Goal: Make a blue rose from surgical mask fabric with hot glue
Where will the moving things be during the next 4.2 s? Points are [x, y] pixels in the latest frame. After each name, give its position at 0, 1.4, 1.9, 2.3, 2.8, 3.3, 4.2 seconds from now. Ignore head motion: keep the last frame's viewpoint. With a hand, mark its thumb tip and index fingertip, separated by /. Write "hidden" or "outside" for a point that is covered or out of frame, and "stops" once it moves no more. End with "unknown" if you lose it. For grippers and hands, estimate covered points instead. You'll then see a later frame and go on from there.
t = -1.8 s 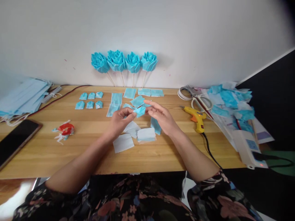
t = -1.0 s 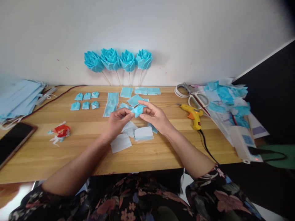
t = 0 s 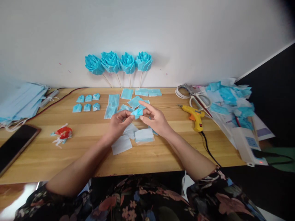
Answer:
folded blue fabric petal: [138, 112] [138, 112] [136, 112] [139, 119] [140, 120] [137, 113] [138, 115]
left hand: [135, 116]/[133, 119] [136, 116]/[134, 118] [134, 115]/[131, 117] [138, 121]/[135, 125] [137, 119]/[136, 121] [133, 114]/[131, 117] [134, 115]/[134, 115]
right hand: [140, 118]/[138, 101] [142, 113]/[142, 119] [153, 104]/[143, 101] [141, 116]/[136, 107] [142, 117]/[136, 107] [146, 108]/[141, 103] [140, 115]/[143, 117]

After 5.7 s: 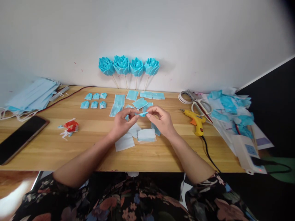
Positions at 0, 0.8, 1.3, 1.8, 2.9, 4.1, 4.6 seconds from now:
left hand: [139, 115]/[140, 115] [138, 113]/[136, 115] [140, 116]/[137, 117] [144, 119]/[142, 119] [143, 118]/[135, 121] [142, 121]/[137, 125] [143, 119]/[141, 121]
right hand: [147, 114]/[148, 114] [145, 118]/[144, 106] [145, 119]/[142, 106] [147, 115]/[148, 99] [145, 116]/[143, 103] stops

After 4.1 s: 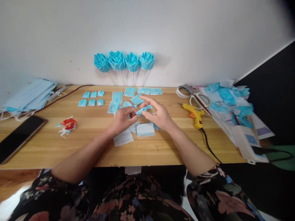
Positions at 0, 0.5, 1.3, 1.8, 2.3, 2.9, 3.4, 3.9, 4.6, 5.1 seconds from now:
folded blue fabric petal: [142, 110] [143, 111] [140, 113] [141, 114] [140, 112] [129, 95] [86, 91] [76, 94] [73, 104] [74, 104]
left hand: [140, 115]/[135, 119] [140, 112]/[139, 114] [138, 112]/[136, 115] [138, 113]/[137, 117] [138, 111]/[137, 114] [124, 98]/[122, 101] [82, 91]/[80, 93] [74, 93]/[71, 96] [69, 106]/[67, 109] [69, 105]/[66, 108]
right hand: [143, 112]/[138, 98] [143, 113]/[138, 97] [142, 112]/[139, 97] [142, 113]/[138, 98] [144, 110]/[142, 92] [153, 100]/[154, 88] [152, 101]/[153, 89] [152, 101]/[152, 90] [151, 102]/[151, 92] [154, 100]/[154, 90]

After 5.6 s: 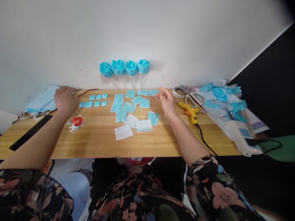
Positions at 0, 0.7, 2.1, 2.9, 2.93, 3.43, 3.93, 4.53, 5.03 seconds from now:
blue fabric square with white backing: [153, 118] [153, 118] [164, 90] [167, 89] [167, 89] [168, 88] [170, 87] [161, 94] [170, 89]
white fabric square: [131, 121] [131, 121] [147, 107] [157, 112] [157, 112] hidden hidden hidden hidden
white fabric rectangle with blue underside: [144, 126] [144, 126] [156, 100] [165, 101] [165, 101] [157, 106] [157, 106] [160, 114] [158, 117]
blue fabric square: [130, 94] [130, 94] [130, 94] [130, 94] [130, 94] [145, 94] hidden hidden hidden
narrow blue fabric strip: [147, 93] [147, 93] [147, 93] [147, 93] [147, 93] [147, 93] [156, 94] hidden hidden
blue fabric rectangle: [121, 115] [121, 115] [121, 115] [134, 131] [134, 133] [143, 145] stops
right hand: [160, 92]/[158, 88] [156, 95]/[153, 91] [172, 86]/[173, 78] [173, 85]/[176, 77] [174, 85]/[176, 77] [175, 85]/[179, 74] [176, 85]/[181, 74] [165, 87]/[170, 77] [172, 83]/[176, 75]

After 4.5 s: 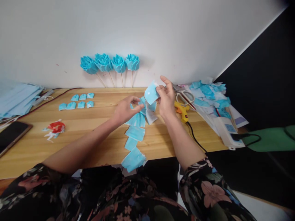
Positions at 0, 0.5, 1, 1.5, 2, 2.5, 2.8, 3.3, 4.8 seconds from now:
blue fabric square with white backing: [152, 93] [161, 87] [147, 93] [140, 109] [140, 120] [149, 115] [133, 119] [141, 107] [135, 105]
white fabric rectangle with blue underside: [151, 115] [149, 119] [143, 125] [143, 125] [143, 125] [143, 125] hidden hidden hidden
blue fabric rectangle: [134, 160] [134, 160] [141, 157] [135, 139] hidden hidden hidden hidden hidden
left hand: [143, 108]/[142, 103] [145, 114]/[147, 111] [139, 171]/[141, 164] [134, 159]/[138, 149] [118, 138]/[125, 129] [118, 136]/[126, 127] [126, 137]/[130, 133] [125, 136]/[128, 137] [118, 111]/[118, 101]
right hand: [156, 85]/[161, 75] [163, 81]/[167, 72] [151, 88]/[152, 83] [143, 105]/[143, 100] [147, 117]/[144, 110] [156, 110]/[158, 107] [142, 113]/[141, 109] [149, 103]/[150, 101] [142, 100]/[141, 96]

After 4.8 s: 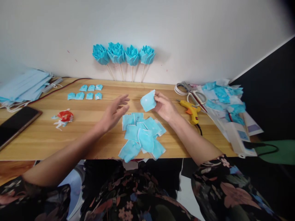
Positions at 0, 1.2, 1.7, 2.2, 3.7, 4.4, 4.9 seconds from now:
blue fabric square with white backing: [148, 101] [136, 99] [136, 102] [135, 102] [137, 102] [141, 104] [139, 102]
left hand: [129, 106]/[129, 95] [129, 90]/[133, 96] [135, 97]/[134, 100] [135, 96]/[134, 100] [135, 96]/[133, 100] [137, 97]/[137, 101] [142, 104]/[142, 100]
right hand: [153, 97]/[153, 93] [144, 100]/[143, 99] [150, 95]/[146, 94] [146, 98]/[144, 102] [149, 95]/[142, 100] [144, 100]/[144, 104] [149, 95]/[142, 102]

